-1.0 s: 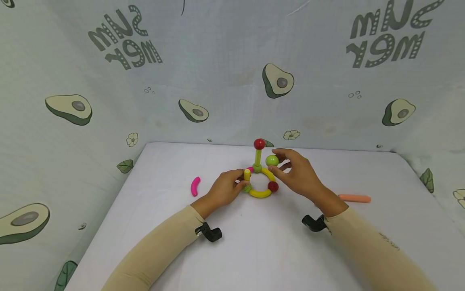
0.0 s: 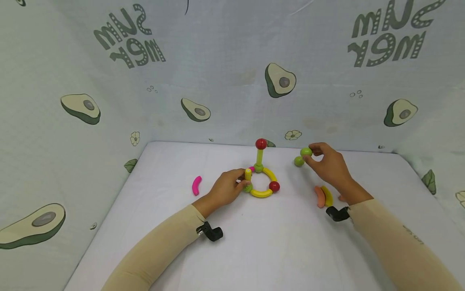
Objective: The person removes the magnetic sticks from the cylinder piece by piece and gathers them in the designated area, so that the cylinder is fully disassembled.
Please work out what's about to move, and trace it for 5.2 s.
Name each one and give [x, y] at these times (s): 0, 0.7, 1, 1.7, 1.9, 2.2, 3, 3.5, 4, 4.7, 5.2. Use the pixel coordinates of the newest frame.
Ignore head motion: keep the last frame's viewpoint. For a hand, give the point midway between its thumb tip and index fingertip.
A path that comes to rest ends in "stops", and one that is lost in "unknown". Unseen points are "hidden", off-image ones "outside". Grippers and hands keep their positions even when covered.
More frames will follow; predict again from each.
green ball: [306, 153] [312, 155] [312, 158] [311, 162] stops
left hand: [259, 182] [259, 182] [259, 182] [259, 183] [259, 182] [258, 182] [259, 182] [260, 180] [256, 169] [260, 153] [269, 154]
right hand: [317, 152] [322, 156] [322, 158] [322, 162] [322, 162] [322, 163] [323, 158] [311, 159] [291, 159] [273, 146] [269, 143]

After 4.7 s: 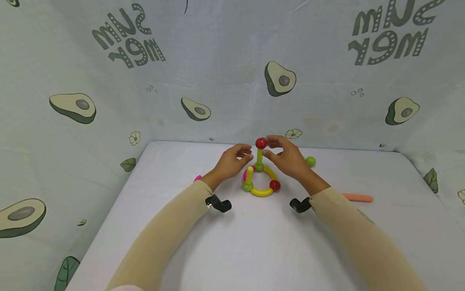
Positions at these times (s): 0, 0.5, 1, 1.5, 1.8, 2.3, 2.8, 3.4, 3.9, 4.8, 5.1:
red ball: [261, 143] [261, 143] [262, 143] [263, 143] [264, 141] [278, 142] [300, 147] [317, 149] [322, 153] [321, 162] [322, 163]
left hand: [261, 153] [269, 154] stops
right hand: [274, 145] [270, 143] [271, 144] [270, 144] [272, 142] [287, 142] [309, 145] [327, 150] [332, 155] [332, 163] [333, 163]

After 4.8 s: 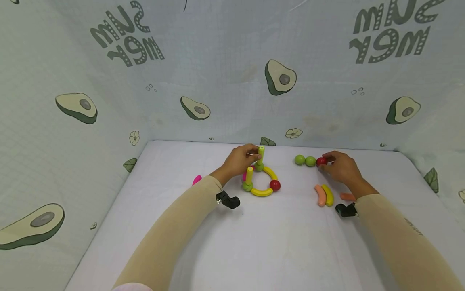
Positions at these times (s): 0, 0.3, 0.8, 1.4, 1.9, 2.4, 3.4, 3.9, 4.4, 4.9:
straight yellow stick: [249, 175] [249, 175] [249, 175] [249, 175] [249, 175] [248, 174] [251, 169] [265, 172] [277, 173] [293, 176]
left hand: [270, 154] [268, 153] [258, 158] [251, 177] [254, 184] [256, 185] stops
right hand: [333, 163] [334, 164] [331, 159] [303, 163] [272, 172] [259, 174] [263, 165] [280, 169] [300, 177] [316, 180]

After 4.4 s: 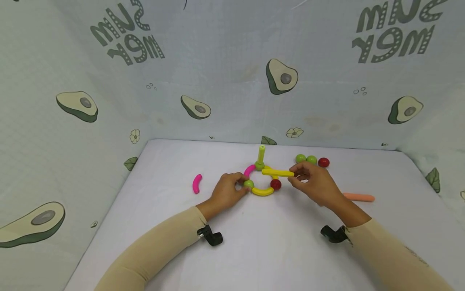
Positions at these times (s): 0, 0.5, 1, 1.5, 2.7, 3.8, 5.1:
straight yellow stick: [278, 173] [294, 176] [307, 178] [317, 178] [339, 181] [354, 188] [353, 191]
right hand: [301, 177] [317, 180] [330, 181] [339, 180] [363, 184] [379, 189] [372, 181]

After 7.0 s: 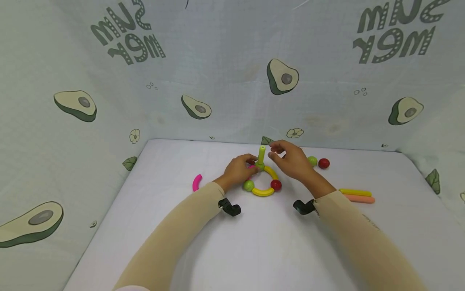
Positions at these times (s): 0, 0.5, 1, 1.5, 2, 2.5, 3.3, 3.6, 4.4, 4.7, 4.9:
straight lime green stick: [262, 154] [261, 155] [262, 156] [267, 157] [281, 159] [289, 165] [306, 167] [314, 168] [333, 173] [339, 176] [343, 178]
right hand: [279, 151] [269, 150] [273, 148] [280, 150] [298, 158] [309, 167] [327, 168] [334, 170] [354, 175] [361, 178] [365, 181]

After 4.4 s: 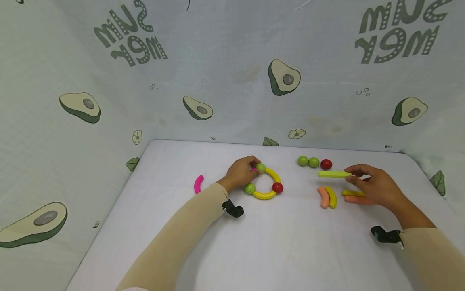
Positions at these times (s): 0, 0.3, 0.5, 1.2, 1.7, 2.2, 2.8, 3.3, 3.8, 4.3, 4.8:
straight lime green stick: [335, 174] [341, 177] [346, 179] [356, 184] stops
right hand: [356, 176] [363, 179] [368, 182] [379, 185] [381, 186] [350, 180] [305, 188] [285, 193] [270, 199] stops

